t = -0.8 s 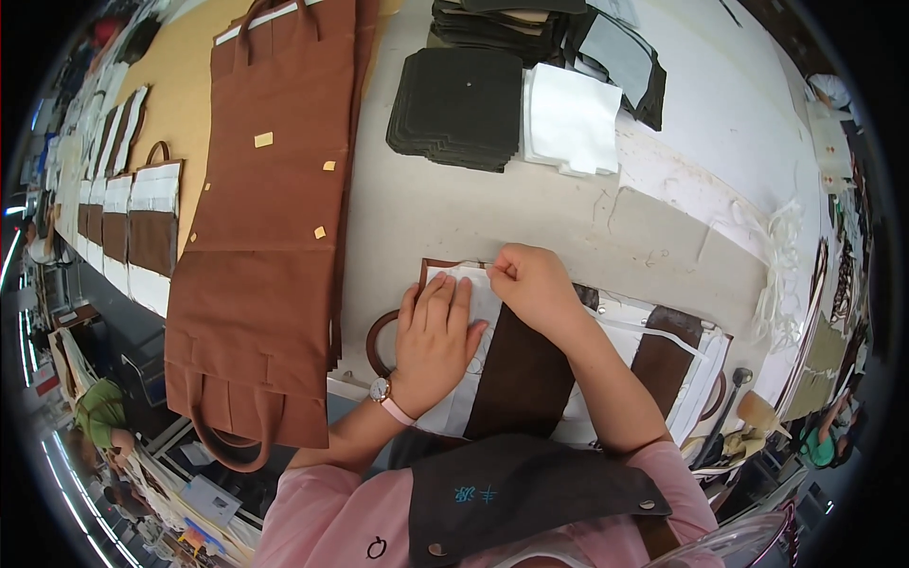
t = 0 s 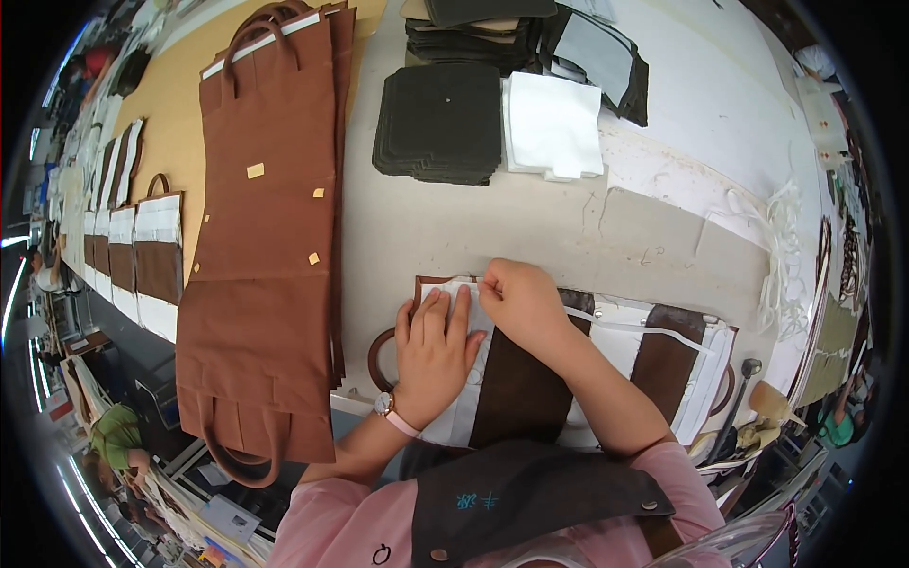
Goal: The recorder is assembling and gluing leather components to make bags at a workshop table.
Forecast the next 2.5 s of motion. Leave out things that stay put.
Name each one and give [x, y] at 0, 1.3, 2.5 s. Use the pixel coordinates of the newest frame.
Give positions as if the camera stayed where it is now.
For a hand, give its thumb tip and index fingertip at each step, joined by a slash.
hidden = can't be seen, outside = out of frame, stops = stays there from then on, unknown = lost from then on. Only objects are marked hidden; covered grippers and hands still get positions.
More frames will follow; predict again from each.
long white tape strip: [578, 314] [599, 336] [598, 334]
left hand: [479, 335]/[465, 292] [484, 337]/[483, 292] [498, 328]/[500, 286]
right hand: [484, 288]/[493, 291] [518, 293]/[530, 299] [512, 291]/[521, 295]

